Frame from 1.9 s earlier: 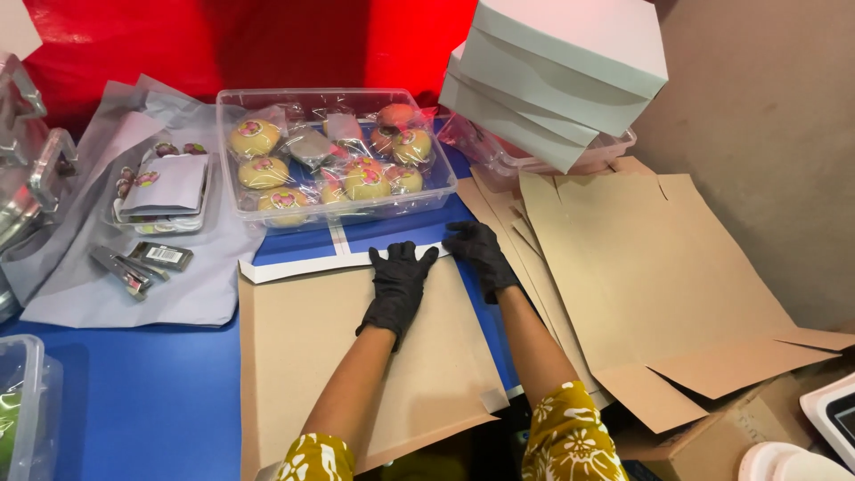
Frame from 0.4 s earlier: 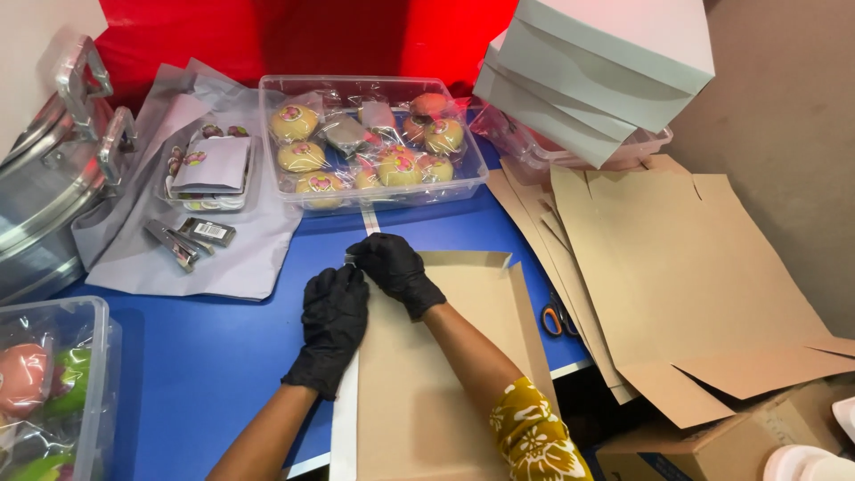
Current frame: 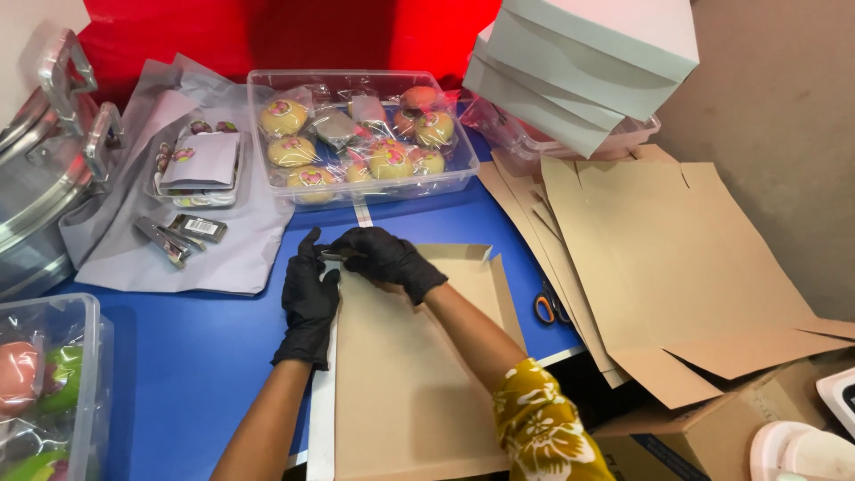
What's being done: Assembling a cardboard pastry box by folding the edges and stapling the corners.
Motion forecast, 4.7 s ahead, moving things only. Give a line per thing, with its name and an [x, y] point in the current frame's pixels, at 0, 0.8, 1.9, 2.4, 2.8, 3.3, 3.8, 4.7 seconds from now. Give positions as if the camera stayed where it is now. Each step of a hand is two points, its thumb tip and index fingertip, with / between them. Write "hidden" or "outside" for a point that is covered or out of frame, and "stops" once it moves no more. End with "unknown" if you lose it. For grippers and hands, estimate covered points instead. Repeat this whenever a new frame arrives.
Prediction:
cardboard pastry box tray: [421, 363] [420, 364] [415, 368] [408, 367] [409, 360] [405, 366] stops
left hand: [335, 276]/[320, 235] [328, 269]/[327, 258] [330, 263]/[331, 259] [333, 264]/[327, 265] [326, 257]/[346, 249] [324, 262]/[348, 251] [332, 285]/[340, 265] [382, 277]/[397, 262]
right hand: [346, 262]/[333, 244] [487, 256]/[477, 234] [475, 261]/[472, 255] [476, 265]/[475, 262] [474, 262]/[472, 257] [474, 266]/[469, 261] [468, 290]/[469, 280] [449, 295]/[435, 263]

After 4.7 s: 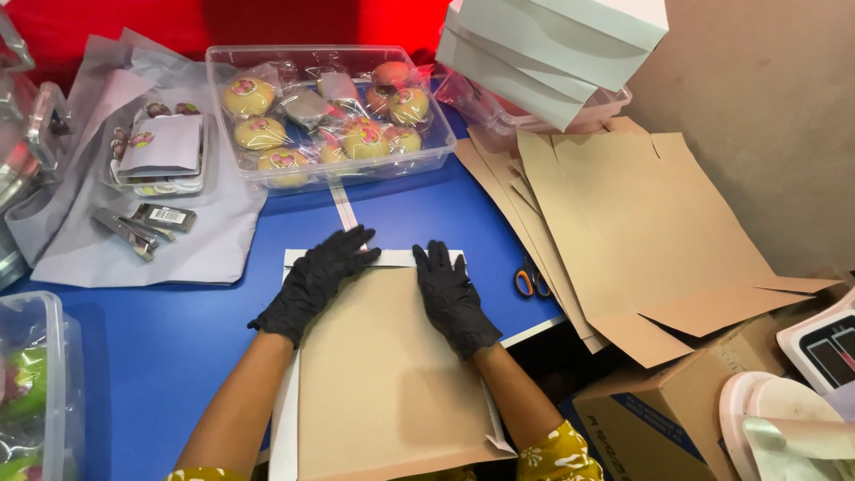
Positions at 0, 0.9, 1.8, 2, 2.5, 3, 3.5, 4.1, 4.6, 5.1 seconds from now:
cardboard pastry box tray: [387, 361] [369, 332] [366, 333] [367, 331] [374, 330] [370, 338] [371, 346] [378, 353] [371, 346] [355, 341]
left hand: [360, 268]/[374, 252] [345, 270]/[352, 243] [358, 265]/[345, 236] [359, 267]/[345, 235] [365, 272]/[359, 244] [263, 224]/[262, 223] [286, 264]/[278, 248] [291, 255]/[280, 224] [294, 238]/[287, 244] [272, 242]/[263, 241]
right hand: [429, 282]/[414, 251] [383, 251]/[367, 231] [369, 263]/[353, 235] [376, 226]/[374, 196] [383, 228]/[380, 219] [383, 225]/[380, 219] [382, 249]/[380, 230] [393, 239]/[391, 229] [410, 226]/[415, 226] [414, 225]/[418, 222]

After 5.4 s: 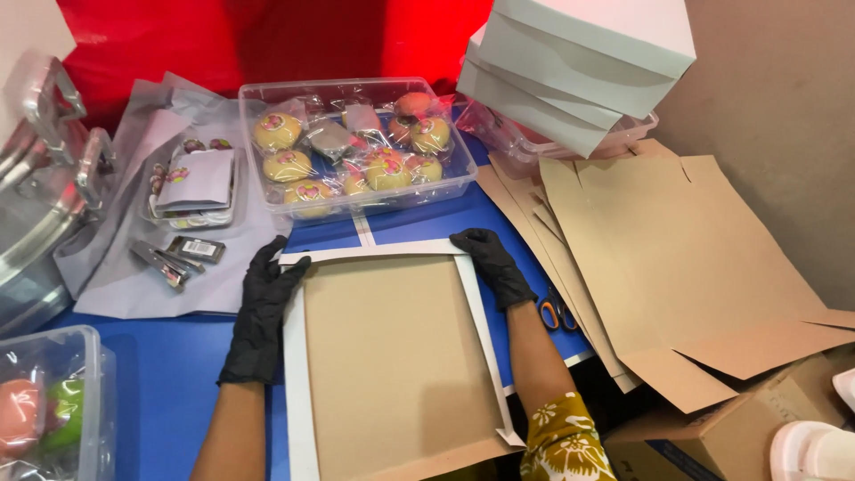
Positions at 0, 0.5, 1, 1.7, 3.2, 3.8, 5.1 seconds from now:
cardboard pastry box tray: [394, 363] [399, 362] [396, 386] [403, 398] [409, 360] [397, 368] [412, 381]
left hand: [310, 259]/[286, 236] [315, 273]/[290, 238] [328, 270]/[319, 252] [332, 285]/[336, 255] [291, 267]/[284, 254] [281, 251]/[270, 266] [306, 266]/[305, 262]
right hand: [447, 238]/[447, 236] [442, 246]/[443, 242] [380, 255]/[367, 236] [350, 277]/[348, 264] [451, 251]/[454, 245] [439, 261]/[445, 257] [310, 275]/[314, 267]

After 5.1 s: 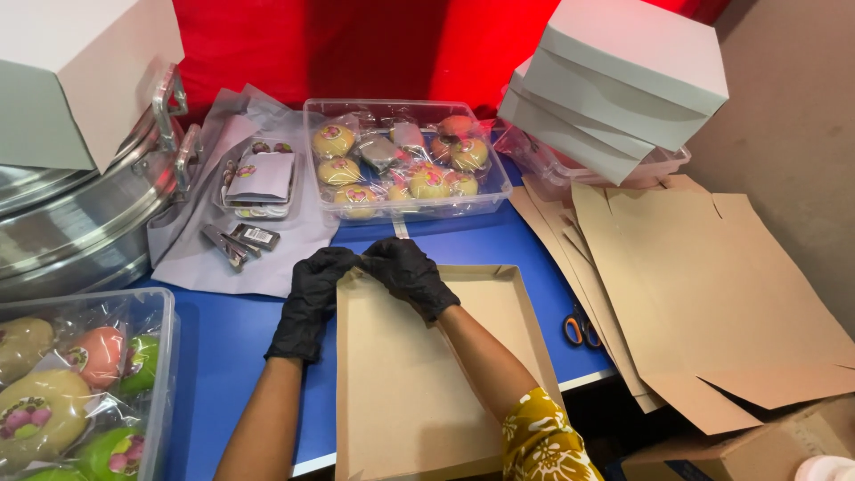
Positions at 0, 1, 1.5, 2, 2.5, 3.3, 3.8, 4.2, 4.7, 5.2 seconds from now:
cardboard pastry box tray: [441, 371] [442, 373] [446, 377] [443, 363] [461, 363] [457, 367] [464, 353] [466, 352] [468, 356] [461, 358]
small metal stapler: [228, 246] [228, 246] [228, 246] [228, 246] [219, 240] [409, 243] [383, 254] [378, 262] stops
left hand: [353, 256]/[351, 252] [365, 264]/[359, 262] [362, 273]/[354, 269] [341, 259]/[339, 258] [355, 265]/[351, 269] [359, 263]/[353, 264] [357, 266]/[352, 269] [359, 263]/[352, 267] [359, 262]/[349, 264] [364, 271]/[353, 259]
right hand: [359, 261]/[362, 255] [360, 272]/[359, 256] [411, 277]/[395, 244] [482, 260]/[480, 248] [215, 269]/[235, 249] [376, 252]/[393, 229] [364, 272]/[371, 246] [359, 278]/[363, 248] [357, 284]/[363, 272] [361, 277]/[366, 266]

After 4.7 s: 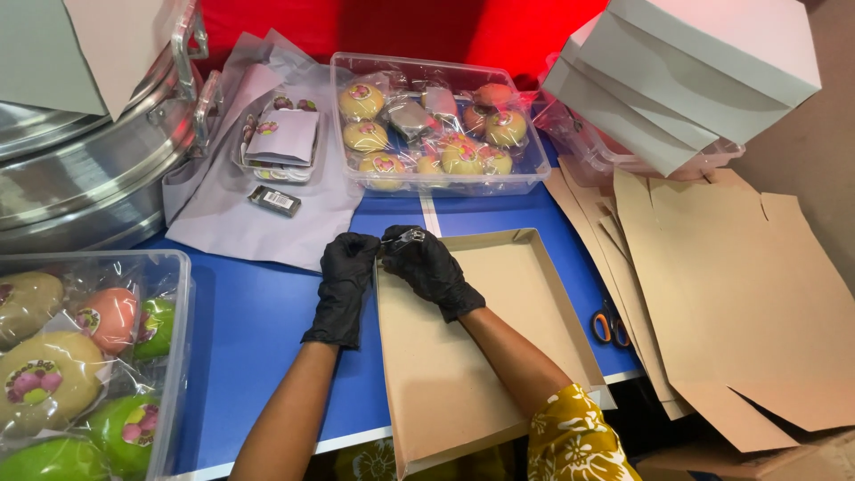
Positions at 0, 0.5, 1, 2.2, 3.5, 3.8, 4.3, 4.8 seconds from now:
small metal stapler: [401, 240] [402, 241] [396, 244] [401, 243] [396, 252] [397, 250] [433, 224] [412, 238]
left hand: [378, 238]/[367, 239] [383, 248]/[371, 235] [394, 262]/[386, 233] [376, 242]/[370, 233] [373, 241]/[370, 235] stops
right hand: [378, 264]/[386, 252] [384, 258]/[390, 247] [385, 261]/[389, 243] [380, 263]/[388, 251] [381, 264]/[385, 251] [381, 265]/[387, 257] [413, 229]/[428, 211] [391, 249]/[399, 227]

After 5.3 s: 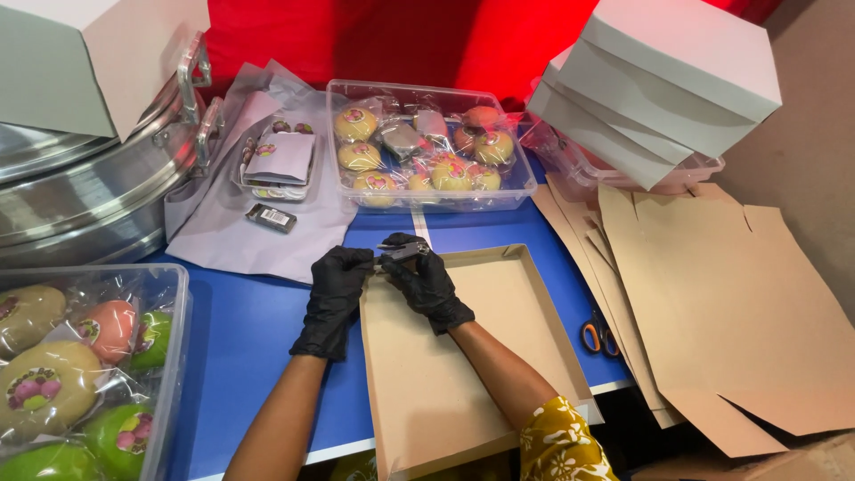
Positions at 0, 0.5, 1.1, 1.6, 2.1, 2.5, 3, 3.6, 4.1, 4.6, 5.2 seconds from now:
cardboard pastry box tray: [470, 355] [469, 353] [471, 356] [474, 356] [477, 360] [472, 359] [471, 357] [470, 374] [430, 388] [451, 394] [445, 409]
small metal stapler: [403, 251] [392, 260] [398, 259] [393, 260] [383, 260] [381, 260] [383, 258] [447, 235] [491, 235] [457, 240] [439, 252]
left hand: [368, 262]/[368, 254] [372, 261]/[364, 253] [365, 258]/[357, 246] [367, 261]/[354, 248] [369, 261]/[356, 241] [378, 277]/[372, 236] [378, 274]/[373, 246] [368, 291]/[366, 273] [376, 286]/[380, 263] [388, 320]/[395, 293] [424, 295]/[409, 290]
right hand: [385, 263]/[391, 242] [377, 274]/[383, 263] [379, 274]/[386, 263] [372, 278]/[380, 267] [365, 276]/[372, 275] [364, 274]/[371, 269] [370, 271]/[370, 256] [426, 241]/[435, 224] [471, 237]/[484, 224] [439, 241]/[451, 224] [419, 260]/[425, 252]

